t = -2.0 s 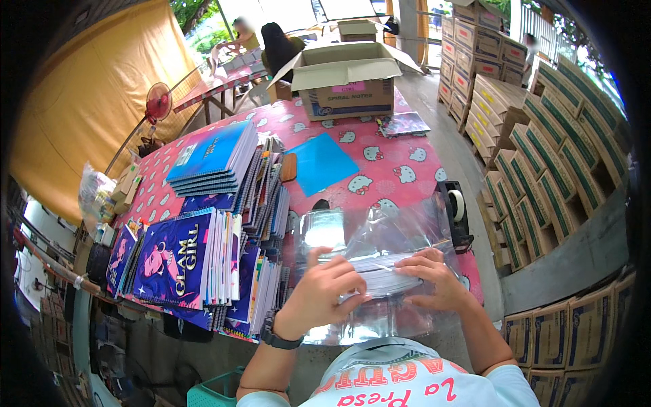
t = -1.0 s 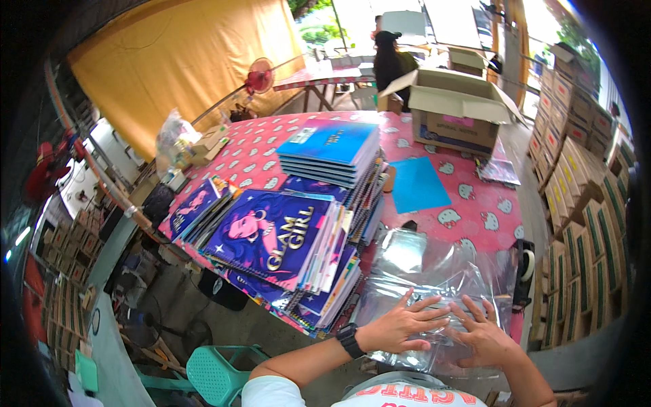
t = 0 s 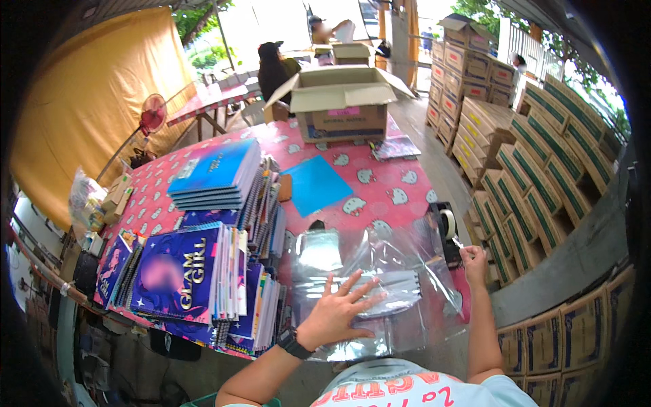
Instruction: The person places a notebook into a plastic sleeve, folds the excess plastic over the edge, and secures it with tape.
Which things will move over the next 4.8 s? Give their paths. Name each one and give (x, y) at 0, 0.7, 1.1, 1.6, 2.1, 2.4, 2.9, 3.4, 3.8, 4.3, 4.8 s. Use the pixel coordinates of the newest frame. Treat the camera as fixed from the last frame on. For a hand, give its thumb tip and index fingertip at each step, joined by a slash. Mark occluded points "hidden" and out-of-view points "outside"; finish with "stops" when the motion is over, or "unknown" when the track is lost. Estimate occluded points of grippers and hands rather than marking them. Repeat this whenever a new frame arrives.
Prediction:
plastic-wrapped bundle of spiral notebooks: (378, 295) (386, 296) (384, 299) (388, 292) (386, 295) (381, 281) (380, 281) (378, 304) (378, 296) (377, 276) (379, 279)
left hand: (372, 336)/(385, 295) (369, 343)/(385, 296) (366, 344)/(387, 297) (379, 283)/(369, 256) (373, 293)/(370, 274) (376, 271)/(376, 260) (363, 281)/(361, 262) (366, 323)/(374, 303) (361, 300)/(370, 292) (373, 276)/(369, 260) (373, 276)/(370, 272)
right hand: (461, 250)/(464, 251) (387, 276)/(398, 278) (391, 288)/(412, 274) (402, 263)/(409, 232) (389, 256)/(386, 247) (402, 244)/(403, 227) (380, 256)/(377, 235) (391, 319)/(391, 308) (393, 292)/(396, 288) (388, 275)/(391, 266) (383, 277)/(389, 272)

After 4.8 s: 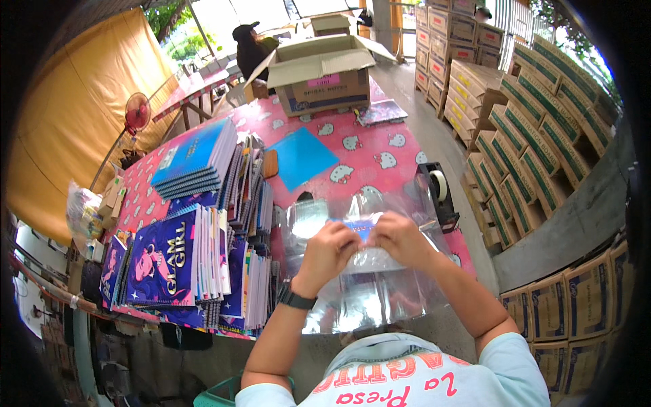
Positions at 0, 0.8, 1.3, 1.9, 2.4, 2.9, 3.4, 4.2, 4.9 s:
plastic-wrapped bundle of spiral notebooks: (366, 247) (362, 269) (365, 266) (367, 262) (391, 207) (397, 139) stops
stack of purple and blue spiral notebooks: (173, 257) (173, 257) (173, 257) (173, 257) (173, 257) (173, 257) (173, 257) (167, 273) (110, 275)
left hand: (360, 245)/(356, 241) (363, 305)/(337, 289) (366, 300)/(336, 285) (367, 293)/(340, 278) (356, 236)/(353, 198) (386, 142)/(377, 139) (379, 158)/(364, 153) (210, 294)/(158, 286) (132, 326)/(81, 362)
right hand: (370, 245)/(376, 239) (446, 220)/(449, 216) (455, 230)/(457, 230) (378, 280)/(382, 255) (449, 188)/(425, 182) (415, 144)/(416, 135) (410, 138)/(417, 122) (232, 287)/(174, 282) (220, 293)/(197, 281)

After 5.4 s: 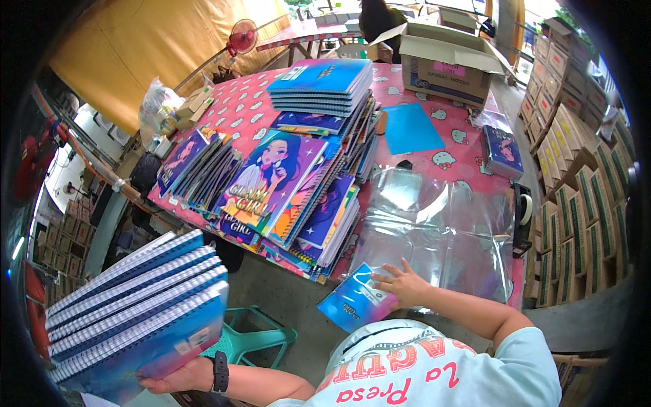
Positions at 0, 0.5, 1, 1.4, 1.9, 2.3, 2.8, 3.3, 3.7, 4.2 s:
stack of purple and blue spiral notebooks: (137, 315) (143, 275) (135, 323) (183, 312) (445, 244) (442, 253) (450, 237) (437, 246) (439, 241) (443, 245)
single Glam Girl spiral notebook: (356, 298) (315, 248) (222, 119) (284, 170) stops
left hand: (136, 381)/(128, 352) (128, 362)/(118, 337) (138, 365)/(131, 342) (176, 327)/(156, 303) (421, 259)/(420, 222) (427, 269)/(425, 225) (444, 226)/(432, 229) (434, 227)/(427, 235) (436, 223)/(429, 233) (432, 221)/(408, 202)
right hand: (389, 308)/(376, 286) (356, 298)/(345, 289) (338, 112)/(321, 98) (354, 228)/(317, 145) (458, 276)/(476, 236) (453, 271)/(476, 236) (464, 247)/(468, 245) (506, 266)/(516, 265) (500, 278)/(502, 276) (495, 263)/(494, 264)

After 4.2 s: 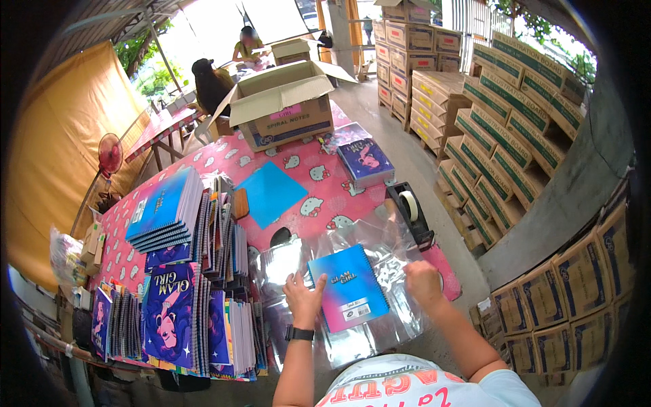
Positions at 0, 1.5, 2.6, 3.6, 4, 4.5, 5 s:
left hand: (323, 276)/(294, 272) (362, 268)/(360, 271) (329, 282)/(309, 274) (350, 292)/(306, 275) (333, 292)/(308, 282) (319, 290)/(315, 283) (319, 290)/(316, 284)
right hand: (405, 273)/(405, 274) (400, 269)/(402, 261) (401, 286)/(413, 253) (373, 279)/(372, 268) (359, 286)/(368, 269) (371, 285)/(378, 268) (362, 290)/(375, 268)

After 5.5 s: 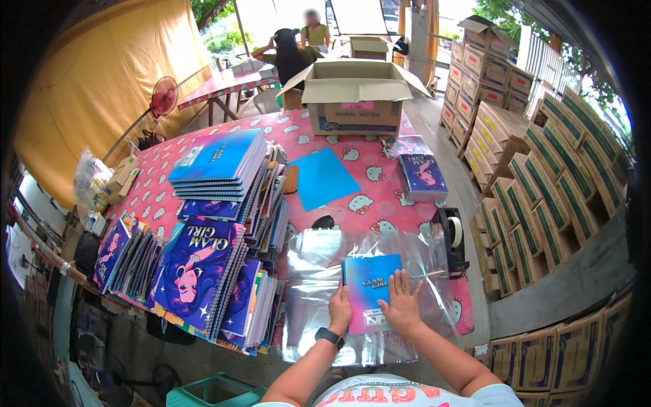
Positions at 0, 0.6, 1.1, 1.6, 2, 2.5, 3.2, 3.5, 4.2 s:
left hand: (345, 287)/(340, 278) (313, 291)/(301, 283) (321, 307)/(316, 294) (360, 345)/(366, 334) (353, 259)/(355, 242) (356, 301)/(352, 275) (373, 304)/(378, 279) (377, 300)/(376, 274) (380, 300)/(379, 274)
right hand: (379, 302)/(393, 276) (379, 298)/(394, 274) (374, 300)/(376, 284) (369, 280)/(374, 284) (369, 282)/(375, 287) (392, 309)/(377, 287) (375, 313)/(375, 261) (426, 267)/(445, 242) (474, 274)/(478, 272)

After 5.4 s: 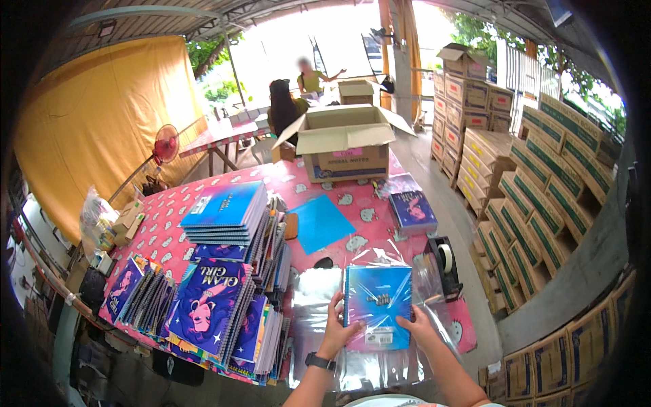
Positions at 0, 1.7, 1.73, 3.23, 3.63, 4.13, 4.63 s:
left hand: (365, 323)/(338, 292) (344, 308)/(349, 295) (345, 307)/(349, 294) (363, 322)/(364, 307) (368, 329)/(368, 308) (376, 293)/(374, 286) (342, 312)/(341, 304)
right hand: (395, 317)/(400, 303) (402, 332)/(395, 311) (403, 334)/(394, 313) (405, 334)/(389, 314) (400, 339)/(384, 312) stops

